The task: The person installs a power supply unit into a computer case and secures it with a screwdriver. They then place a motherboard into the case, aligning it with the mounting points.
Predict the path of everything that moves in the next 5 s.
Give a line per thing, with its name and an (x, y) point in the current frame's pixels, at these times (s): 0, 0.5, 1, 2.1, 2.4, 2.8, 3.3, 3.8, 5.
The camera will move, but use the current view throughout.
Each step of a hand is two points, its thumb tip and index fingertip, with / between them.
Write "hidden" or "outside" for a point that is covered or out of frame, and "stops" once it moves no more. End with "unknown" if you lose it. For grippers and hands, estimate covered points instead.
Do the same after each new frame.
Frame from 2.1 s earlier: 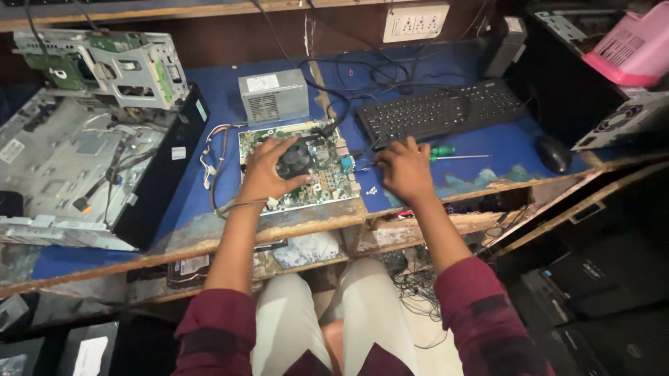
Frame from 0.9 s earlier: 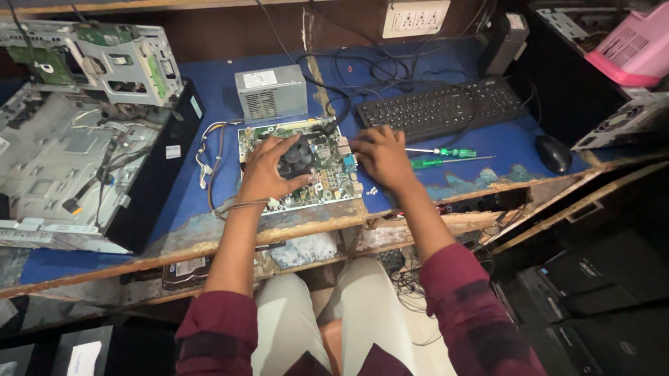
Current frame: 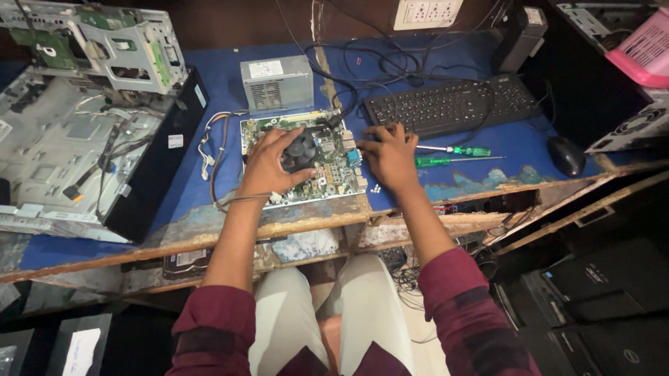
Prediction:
green motherboard with black fan: (303, 159) (303, 159) (303, 159) (297, 160) (288, 167) (295, 208) stops
black power cord: (352, 98) (352, 98) (352, 98) (352, 98) (352, 98) (352, 98) (341, 112) (323, 101) (333, 110)
black USB cable: (363, 149) (365, 151) (375, 158) stops
left hand: (314, 176)/(301, 129) (314, 173)/(301, 127) (232, 181)/(197, 142) (224, 180)/(203, 162) stops
right hand: (364, 155)/(358, 145) (366, 150)/(369, 131) (373, 136)/(380, 130) (359, 191)/(364, 173) (349, 203)/(355, 186) (359, 249)/(364, 233) (353, 148)/(337, 138) (326, 143)/(329, 114) (370, 236)/(384, 221)

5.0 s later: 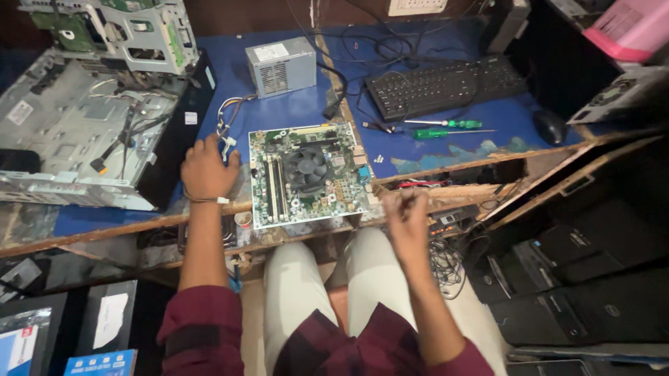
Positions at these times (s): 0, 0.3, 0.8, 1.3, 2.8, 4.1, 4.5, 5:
green motherboard with black fan: (308, 173) (308, 173) (308, 173) (308, 173) (310, 172) (303, 144) stops
right hand: (378, 195)/(388, 186) (493, 290)/(392, 333) (581, 314)/(420, 291) (546, 313)/(419, 257) (325, 199)/(319, 143) (478, 336)/(351, 301) (481, 307)/(392, 271) (374, 183)/(367, 160)

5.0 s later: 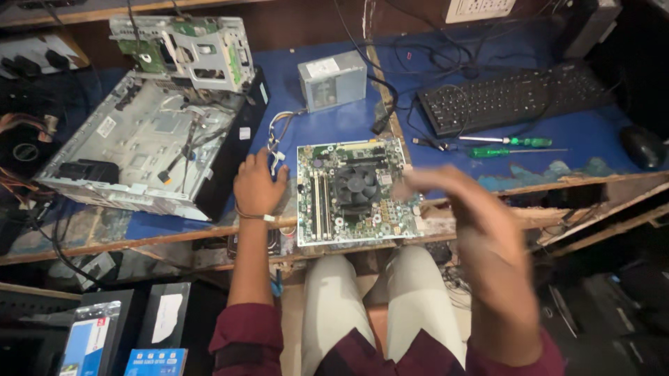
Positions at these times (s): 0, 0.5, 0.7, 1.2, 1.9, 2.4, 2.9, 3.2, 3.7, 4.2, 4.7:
green motherboard with black fan: (356, 190) (357, 192) (356, 191) (407, 170) (538, 102) stops
open computer case: (157, 136) (157, 136) (157, 136) (157, 136) (157, 136) (157, 136) (157, 136) (157, 136) (163, 138) (220, 149) (251, 172)
left hand: (286, 169)/(265, 149) (287, 170)/(266, 150) (287, 169)/(268, 150) (288, 170)/(268, 151) (288, 168)/(268, 150) (286, 168)/(266, 149) (334, 178)/(335, 153) (420, 271)/(427, 273) (209, 185)/(195, 193) (332, 171)/(313, 163) (362, 212)/(343, 175)
right hand: (429, 225)/(421, 195) (428, 213)/(407, 210) (423, 215)/(405, 210) (489, 206)/(472, 197) (606, 124)/(587, 112) (562, 119)/(554, 141) (415, 175)/(424, 158) (392, 162)/(394, 160) (392, 163)/(392, 164) (392, 161)/(393, 163) (388, 168)/(390, 167)

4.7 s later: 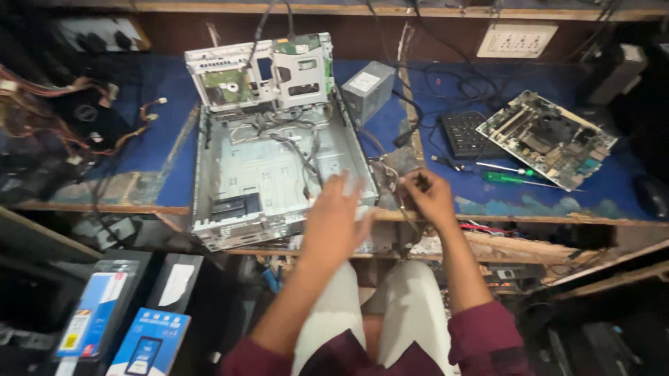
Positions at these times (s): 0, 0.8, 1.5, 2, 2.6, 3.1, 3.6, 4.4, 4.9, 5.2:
gray power supply unit: (368, 92) (368, 92) (397, 134) (414, 110) (354, 31) (325, 142) (327, 156) (333, 145) (338, 160) (340, 160)
left hand: (375, 213)/(362, 176) (333, 204)/(324, 171) (382, 176)/(382, 174) (365, 156)/(363, 133) (365, 195)/(362, 176) (296, 167)/(290, 159) (303, 193)/(312, 177) (295, 176)/(286, 164) (292, 188)/(285, 172) (295, 189)/(297, 181)
right hand: (403, 181)/(405, 181) (428, 156)/(423, 150) (442, 145)/(409, 103) (438, 126)/(421, 78) (359, 27)/outside (316, 140)/(334, 112) (322, 167)/(338, 131) (316, 155)/(343, 118) (322, 176)/(353, 150) (322, 164)/(323, 135)

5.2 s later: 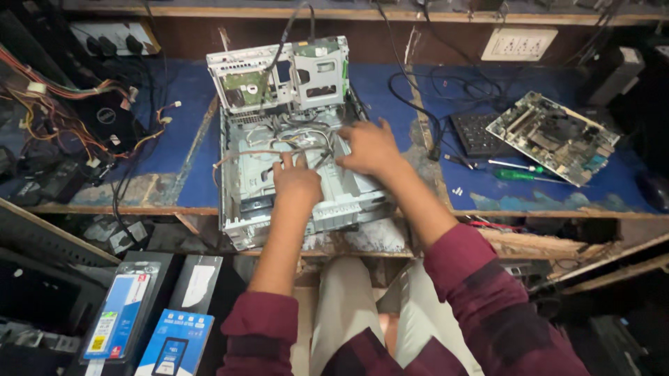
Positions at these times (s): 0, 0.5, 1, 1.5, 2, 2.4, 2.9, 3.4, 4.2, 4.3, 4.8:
gray power supply unit: (358, 160) (361, 165) (363, 168) (364, 179) (374, 154) stops
open computer case: (299, 162) (299, 162) (299, 162) (304, 166) (309, 155) (305, 151) (311, 153) stops
long green-handled screwdriver: (531, 176) (531, 176) (531, 176) (531, 176) (531, 176) (525, 180) (611, 237) (507, 260) (485, 267) (484, 266) (468, 260)
left hand: (313, 189)/(313, 181) (308, 183)/(293, 168) (318, 155)/(310, 157) (364, 202)/(348, 191) (371, 180)/(354, 182) (371, 180)/(354, 184) (373, 180)/(355, 181) (445, 210)/(446, 197) (453, 191)/(450, 189) (451, 192)/(447, 191) (447, 185)/(447, 186)
right hand: (341, 164)/(341, 135) (344, 156)/(348, 143) (342, 151)/(340, 134) (339, 150)/(340, 151) (472, 139)/(471, 133) (531, 198)/(522, 176) (597, 234)/(616, 242) (512, 276)/(518, 264) (489, 279)/(492, 266) (487, 278)/(489, 264) (471, 273)/(472, 260)

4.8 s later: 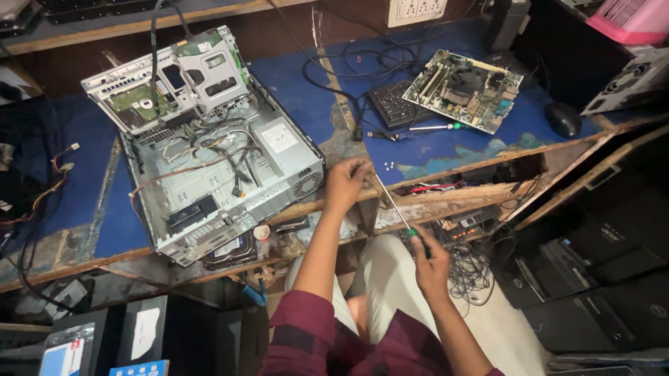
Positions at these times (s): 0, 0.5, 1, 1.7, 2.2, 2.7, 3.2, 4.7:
long green-handled screwdriver: (408, 227) (408, 228) (394, 239) (376, 239) (375, 239) (378, 238) (367, 226) (363, 220)
small silver screw: (373, 171) (370, 170) (346, 188) (325, 181) (325, 181) (326, 181) (322, 167) (321, 169)
left hand: (371, 161)/(373, 161) (372, 162)/(374, 163) (346, 179)/(353, 182) (321, 177)/(327, 178) (323, 177)/(330, 178) (324, 178)/(332, 181) (320, 172)/(330, 170) (334, 188)/(341, 183)
right hand: (413, 239)/(413, 225) (414, 239)/(414, 224) (401, 252)/(402, 237) (385, 251)/(382, 237) (384, 252)/(384, 237) (386, 251)/(386, 236) (374, 241)/(374, 224) (367, 232)/(376, 222)

